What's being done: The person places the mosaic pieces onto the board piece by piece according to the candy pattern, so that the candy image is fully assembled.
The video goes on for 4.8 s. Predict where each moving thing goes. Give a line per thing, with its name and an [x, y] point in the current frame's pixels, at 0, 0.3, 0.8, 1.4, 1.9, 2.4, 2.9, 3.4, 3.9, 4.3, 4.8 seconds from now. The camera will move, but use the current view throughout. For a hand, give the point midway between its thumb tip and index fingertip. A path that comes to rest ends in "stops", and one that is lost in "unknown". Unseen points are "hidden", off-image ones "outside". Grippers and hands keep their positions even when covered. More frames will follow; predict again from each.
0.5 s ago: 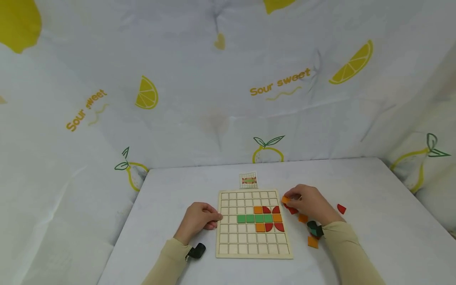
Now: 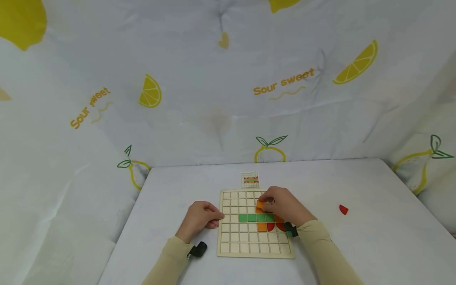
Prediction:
orange square tile: [260, 204] [253, 207] stops
orange square tile: [315, 242] [315, 242] [315, 242] [315, 242] [315, 242] [315, 242] [311, 241] [295, 230] [261, 221] [255, 224] [253, 225]
right hand: [266, 206] [259, 209] [256, 209] [259, 208] [293, 215] [321, 243] [316, 245] [301, 234] [268, 225] [262, 227] [259, 229]

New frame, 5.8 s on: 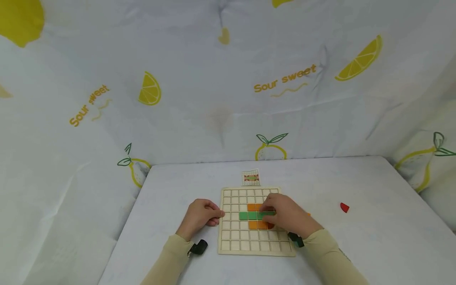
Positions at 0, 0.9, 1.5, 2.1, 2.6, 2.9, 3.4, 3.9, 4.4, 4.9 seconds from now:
red quarter-circle tile: [290, 201] [290, 201] [291, 200] [282, 198] [253, 200] [245, 203] [243, 206] stops
right hand: [268, 217] [294, 200] [297, 201] [287, 199] [259, 200] [251, 205] [248, 207] stops

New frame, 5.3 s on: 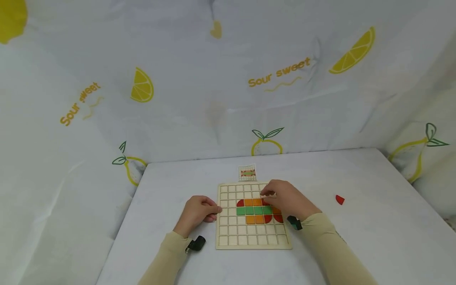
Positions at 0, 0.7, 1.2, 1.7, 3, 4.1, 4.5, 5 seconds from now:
red quarter-circle tile: [340, 199] [340, 199] [340, 199] [340, 199] [325, 198] [312, 198] [279, 199] [247, 211]
right hand: [268, 199] [308, 203] [333, 210] [353, 207] [333, 201] [319, 202] [285, 202] [253, 217]

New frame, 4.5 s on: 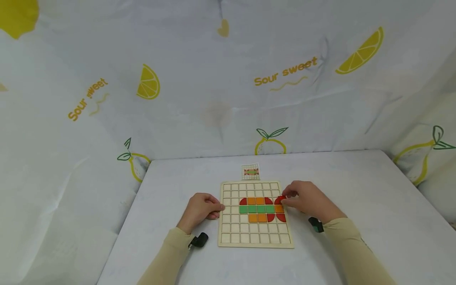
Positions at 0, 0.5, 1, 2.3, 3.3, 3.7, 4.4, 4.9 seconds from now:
red quarter-circle tile: [282, 199] [250, 210] [244, 215] stops
red quarter-circle tile: [295, 203] [295, 203] [295, 203] hidden [292, 201] [292, 201] [260, 194] [236, 198]
right hand: [288, 202] [256, 215] [250, 221] [268, 205] [299, 204] [298, 204] [265, 197] [241, 202]

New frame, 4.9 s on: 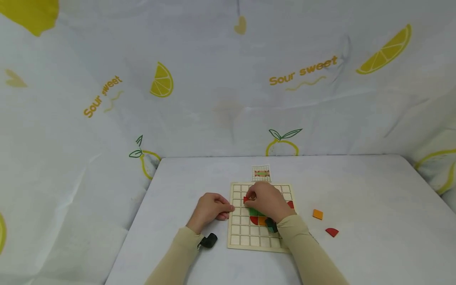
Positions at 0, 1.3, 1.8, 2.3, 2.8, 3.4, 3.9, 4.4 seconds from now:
orange square tile: [318, 215] [318, 215] [318, 215] [318, 215] [318, 213] [297, 204] [270, 202] [251, 206]
right hand: [252, 204] [255, 201] [302, 202] [327, 214] [327, 217] [305, 207] [277, 204] [258, 208]

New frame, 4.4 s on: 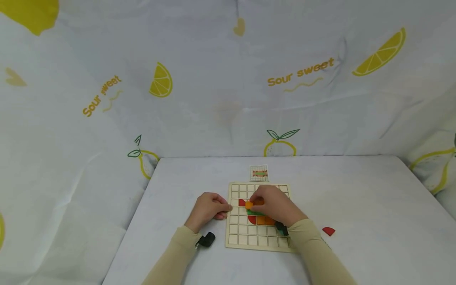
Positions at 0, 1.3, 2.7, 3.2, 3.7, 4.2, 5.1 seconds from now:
red quarter-circle tile: [328, 231] [328, 231] hidden hidden [330, 235] [321, 235] [312, 223]
right hand: [256, 208] [250, 213] [287, 211] [321, 222] [337, 236] [330, 237] [316, 228]

